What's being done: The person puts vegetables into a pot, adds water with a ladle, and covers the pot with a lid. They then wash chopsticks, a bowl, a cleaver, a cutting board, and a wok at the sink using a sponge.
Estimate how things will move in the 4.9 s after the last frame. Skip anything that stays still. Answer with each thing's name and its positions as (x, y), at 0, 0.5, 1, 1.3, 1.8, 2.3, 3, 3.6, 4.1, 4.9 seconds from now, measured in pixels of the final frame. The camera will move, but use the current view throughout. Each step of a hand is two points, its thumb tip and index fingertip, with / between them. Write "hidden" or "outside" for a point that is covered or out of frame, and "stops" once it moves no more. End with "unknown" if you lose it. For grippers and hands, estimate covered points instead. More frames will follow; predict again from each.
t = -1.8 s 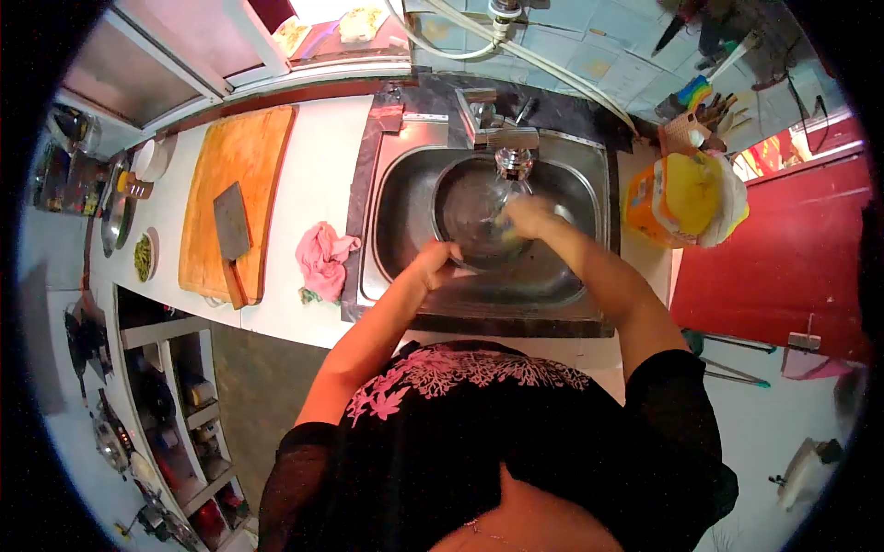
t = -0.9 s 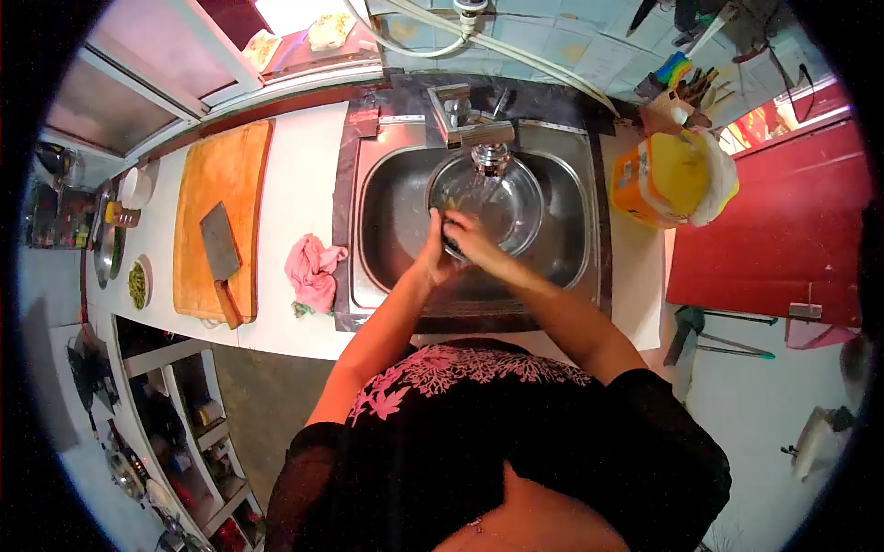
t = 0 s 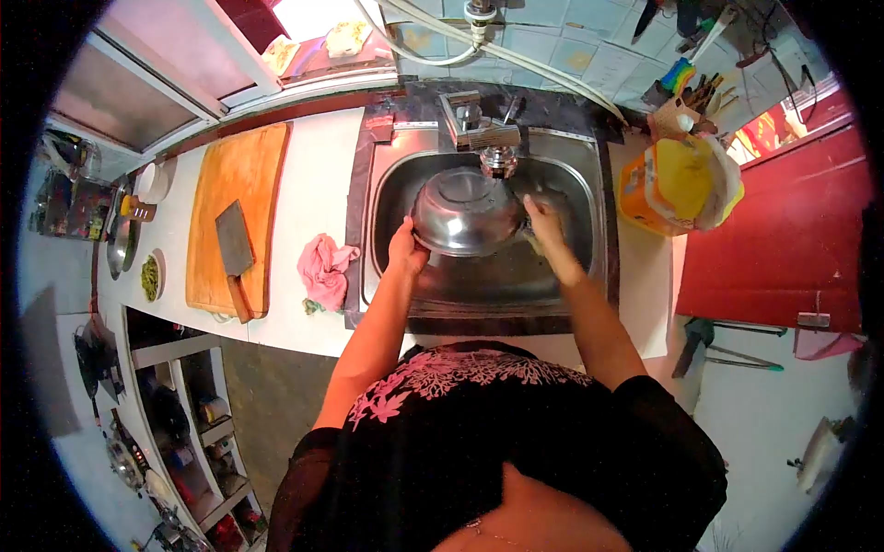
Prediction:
stainless steel bowl: (467, 213) (429, 215) (463, 232) (445, 211) (478, 218) (476, 220) (432, 218) (464, 259) (300, 242) (260, 327)
yellow and green sponge: (532, 228) (507, 215) (467, 181) (507, 214) (517, 238) (478, 255) hidden hidden hidden hidden
left hand: (405, 215)/(421, 211) (384, 207)/(399, 209) (433, 195)/(445, 215) (387, 205)/(408, 207) (435, 238)/(441, 239) (449, 234)/(453, 232) (402, 247)/(399, 202) (409, 257)/(406, 233) (298, 283)/(293, 265) (268, 332)/(275, 336)
right hand: (524, 198)/(522, 202) (499, 231)/(506, 215) (471, 199)/(475, 188) (499, 226)/(505, 212) (521, 182)/(507, 186) (492, 269)/(480, 248) (502, 135)/(513, 112) (542, 237)/(540, 221) (438, 300)/(447, 293) (422, 285)/(434, 278)

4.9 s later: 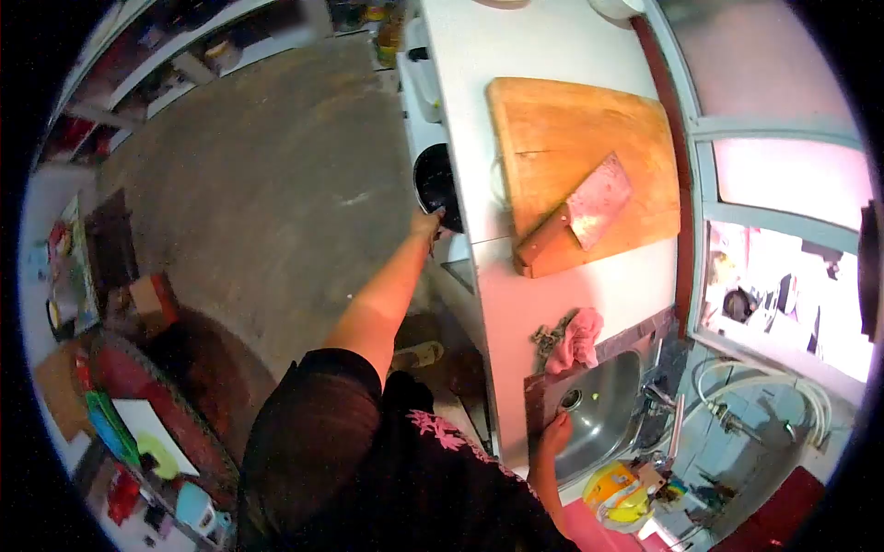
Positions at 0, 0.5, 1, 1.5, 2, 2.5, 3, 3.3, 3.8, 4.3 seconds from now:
yellow and green sponge: hidden hidden (568, 424) (642, 436) (645, 420) (626, 441) (603, 451) (604, 451) (612, 449) (616, 437)
cleaver with wooden handle: (588, 208) (588, 208) (643, 226) (622, 437) (622, 439) (610, 438) (610, 430) (610, 438) (602, 430) (619, 445)
chrome faucet lever: hidden hidden (672, 453) (672, 453) (669, 431) (670, 444) stops
left hand: (440, 207)/(427, 208) (535, 210)/(527, 193) (599, 283)/(598, 274) (595, 466)/(592, 459) (604, 462)/(601, 454) (598, 454)/(598, 446) (612, 427)/(593, 438) (629, 426)/(605, 442) (601, 435)/(594, 438) (613, 450)/(605, 449)
right hand: (562, 412)/(563, 411) (568, 415)/(567, 417) (580, 427)/(577, 425) (656, 439)/(647, 438) (668, 414)/(660, 412) (618, 445)/(630, 441) (602, 452)/(608, 446) (603, 455)/(608, 450) (609, 449)/(613, 445) (610, 442)/(619, 436)

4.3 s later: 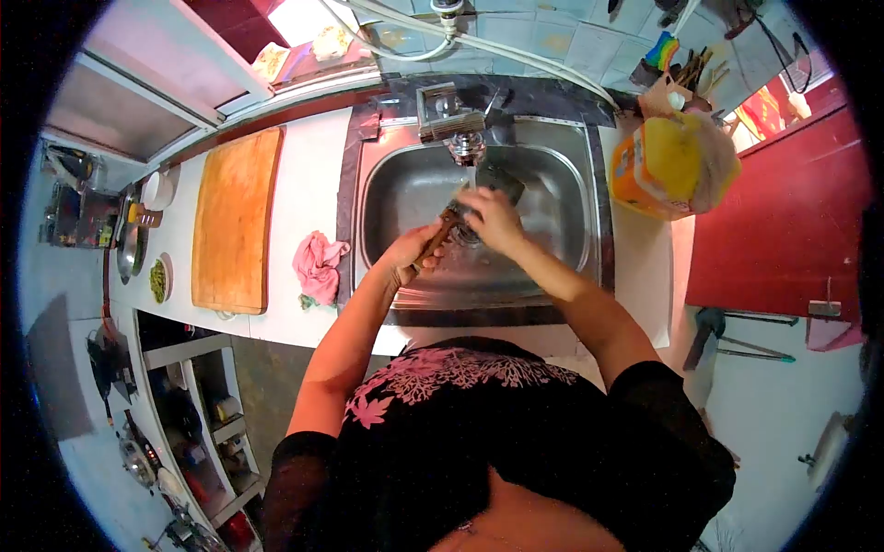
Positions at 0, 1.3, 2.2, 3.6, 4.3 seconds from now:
yellow and green sponge: (467, 201) (544, 176) (515, 149) (476, 182) (487, 192)
cleaver with wooden handle: (483, 196) (495, 213) (453, 215) (452, 254) (459, 248)
left hand: (443, 229)/(445, 240) (433, 257)/(439, 242) (405, 257)/(399, 248) (428, 285)/(418, 294) (437, 278)/(429, 286)
right hand: (475, 212)/(469, 195) (531, 177)/(539, 173) (506, 160)/(515, 143) (484, 201)/(480, 180) (491, 212)/(489, 193)

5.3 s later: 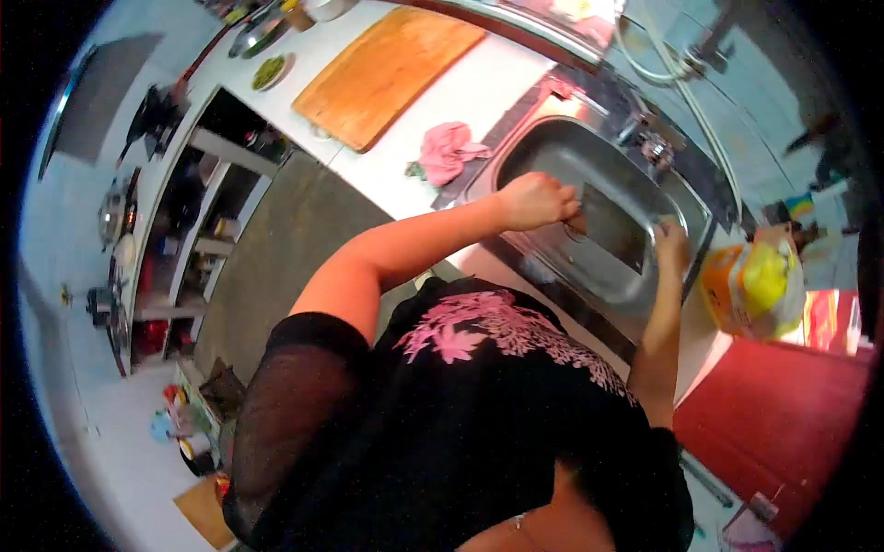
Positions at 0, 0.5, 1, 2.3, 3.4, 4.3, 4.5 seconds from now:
yellow and green sponge: (663, 229) (650, 241) (636, 252) stops
cleaver with wooden handle: (608, 225) (597, 219) hidden (604, 244) (584, 194) (804, 159) (813, 135)
white dishcloth with pink trim: (787, 293) (787, 293) (787, 293) (829, 302) (689, 249) (675, 275) (670, 284)
left hand: (558, 212)/(563, 206) (562, 206)/(565, 200) (595, 206)/(605, 194) (567, 233)/(564, 226) (535, 219)/(529, 211) (767, 158)/(748, 179) (789, 127)/(778, 148)
right hand: (651, 227)/(658, 220) (645, 218)/(654, 206) (633, 101)/(552, 87) (847, 300)/(844, 312) (697, 232)/(691, 235) (701, 274)/(702, 272) (696, 286)/(697, 286)

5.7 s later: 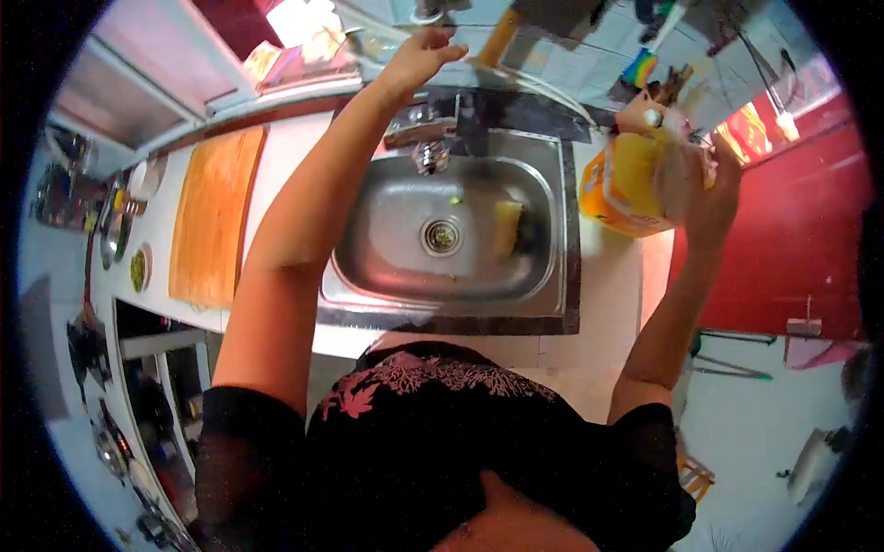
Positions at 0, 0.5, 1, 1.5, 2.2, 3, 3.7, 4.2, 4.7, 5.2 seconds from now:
yellow and green sponge: (510, 229) (510, 229) (510, 229) (510, 229) (510, 229) (510, 229) (506, 212) (496, 215) (393, 373) (359, 368)
wooden cutting board: (214, 217) (214, 217) (214, 217) (219, 223) (205, 264) (326, 306) (376, 324) (378, 327) (381, 325) (383, 316)
left hand: (465, 50)/(452, 38) (248, 294)/(249, 287) (209, 319)/(211, 320) (201, 308)/(204, 310) (172, 348)/(174, 339) (242, 397)/(239, 382) (301, 394)/(301, 378) (310, 399)/(309, 391) (313, 397)/(312, 388) (313, 393)/(313, 383)
right hand: (690, 154)/(703, 138) (440, 286)/(440, 276) (336, 291)/(340, 284) (255, 315)/(256, 310) (228, 238)/(229, 243) (417, 307)/(405, 295) (500, 225)/(510, 205) (502, 214)/(493, 201) (413, 393)/(405, 380) (385, 332)/(373, 329)

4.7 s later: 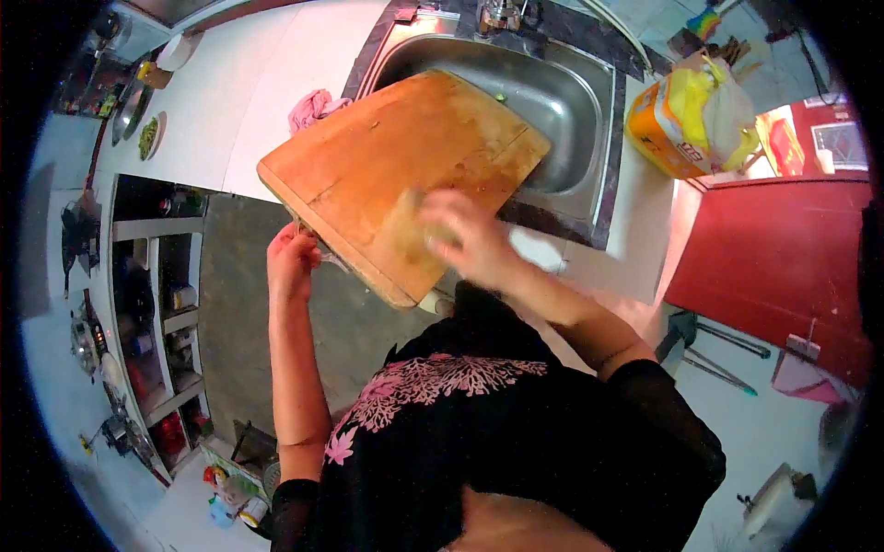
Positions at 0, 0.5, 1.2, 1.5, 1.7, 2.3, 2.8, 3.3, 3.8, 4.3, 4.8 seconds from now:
yellow and green sponge: (410, 225) (371, 218) (442, 56) (409, 93) (348, 198) (498, 142) (499, 106) (464, 64) (438, 80) (507, 136) (545, 84)
wooden cutting board: (405, 182) (413, 163) (390, 170) (402, 173) (406, 170) (388, 214) (390, 216) (387, 207) (388, 206) (393, 214) (373, 236)
left hand: (310, 238)/(311, 228) (310, 237)/(314, 224) (314, 247)/(317, 230) (317, 252)/(319, 232) (313, 254)/(314, 236) (279, 310)/(280, 298) (285, 316)/(284, 304) (291, 321)/(288, 306) (295, 319)/(293, 305) (300, 317)/(298, 303) (302, 308)/(301, 303)
right hand: (434, 239)/(430, 219) (414, 173)/(402, 166) (406, 57)/(399, 65) (403, 84)/(405, 95) (388, 126)/(385, 128) (508, 139)/(503, 136) (489, 101)/(487, 103) (450, 63)/(459, 72) (447, 72)/(445, 73) (525, 138)/(515, 123) (558, 118)/(548, 105)

